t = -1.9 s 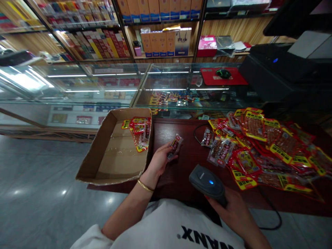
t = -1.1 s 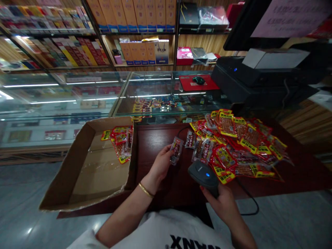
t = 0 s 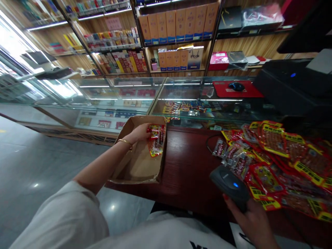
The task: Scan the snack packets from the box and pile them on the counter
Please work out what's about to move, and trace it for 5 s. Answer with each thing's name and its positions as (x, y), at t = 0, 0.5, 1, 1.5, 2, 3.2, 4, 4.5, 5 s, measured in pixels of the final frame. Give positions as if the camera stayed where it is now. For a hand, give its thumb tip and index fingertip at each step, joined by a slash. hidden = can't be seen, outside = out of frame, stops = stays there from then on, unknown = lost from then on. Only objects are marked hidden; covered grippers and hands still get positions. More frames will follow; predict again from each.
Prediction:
handheld barcode scanner: (230, 185) (231, 185) (234, 187) (237, 189) (225, 188) (231, 191) (232, 193) (235, 194) (236, 194)
square red snack packet: (153, 131) (151, 135) (153, 134) (187, 160) (187, 164) (193, 158) (193, 154) (199, 155) (200, 155)
left hand: (150, 135)/(153, 127) (154, 141)/(152, 137) (158, 136)/(158, 131) (190, 162)/(193, 156) (185, 170)/(192, 162) (193, 154)/(185, 142) (192, 151)/(185, 141) (198, 152)/(191, 141) (199, 152)/(192, 141)
right hand: (226, 198)/(224, 193) (226, 198)/(224, 192) (229, 200)/(227, 196) (232, 200)/(229, 197) (224, 199)/(219, 192) (229, 203)/(225, 196) (230, 204)/(226, 196) (236, 206)/(231, 197) (236, 206)/(231, 197)

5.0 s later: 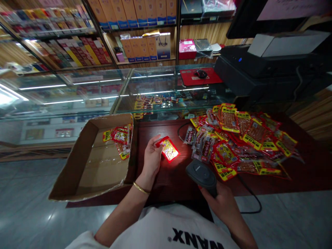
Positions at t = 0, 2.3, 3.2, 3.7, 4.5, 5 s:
handheld barcode scanner: (202, 176) (199, 169) (195, 177) (195, 176) (221, 178) (202, 173)
square red snack packet: (168, 148) (204, 158) stops
square red snack packet: (119, 136) (106, 136) (161, 149) (161, 149) (216, 147) (216, 147)
left hand: (166, 146)/(160, 136) (102, 142)/(109, 136) (160, 157)/(161, 147) (159, 156)/(160, 147) (192, 151)/(193, 138) (119, 139)/(121, 130)
right hand: (201, 187)/(198, 180) (195, 181)/(196, 178) (191, 188)/(192, 188) (192, 187)/(192, 184) (212, 188)/(212, 189) (193, 186)/(196, 185)

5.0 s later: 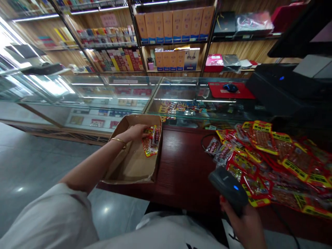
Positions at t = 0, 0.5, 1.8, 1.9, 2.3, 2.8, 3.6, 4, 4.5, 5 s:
handheld barcode scanner: (229, 188) (233, 191) (219, 190) (219, 191) (219, 190) (247, 198) (222, 186) (226, 186) (227, 189) (220, 188)
square red snack packet: (147, 131) (141, 120) (183, 157) (183, 158) (184, 155) (236, 154) (226, 160) stops
long yellow-edged snack packet: (145, 134) (145, 134) (145, 134) (145, 134) (145, 134) (145, 134) (142, 135) (148, 126) (190, 163) (186, 159)
left hand: (147, 136)/(149, 128) (141, 127)/(143, 122) (182, 154)/(182, 154) (183, 154)/(182, 155) (182, 153)/(181, 154) (233, 150)/(232, 147) (139, 143)/(141, 135) (148, 136)/(150, 128) (184, 168)/(190, 159) (178, 167)/(186, 158)
right hand: (220, 199)/(220, 199) (223, 202)/(223, 203) (218, 202)/(215, 199) (218, 202)/(215, 199) (219, 201)/(216, 198) (242, 208)/(238, 204) (216, 199)/(216, 198) (221, 197)/(220, 197) (222, 199)/(220, 195) (218, 200)/(214, 194)

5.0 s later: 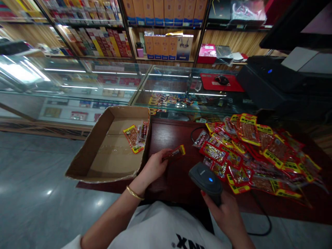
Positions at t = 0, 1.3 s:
handheld barcode scanner: (206, 181) (237, 193)
long yellow-edged snack packet: (174, 154) (230, 147)
right hand: (204, 192)/(201, 186) (228, 200)/(224, 201)

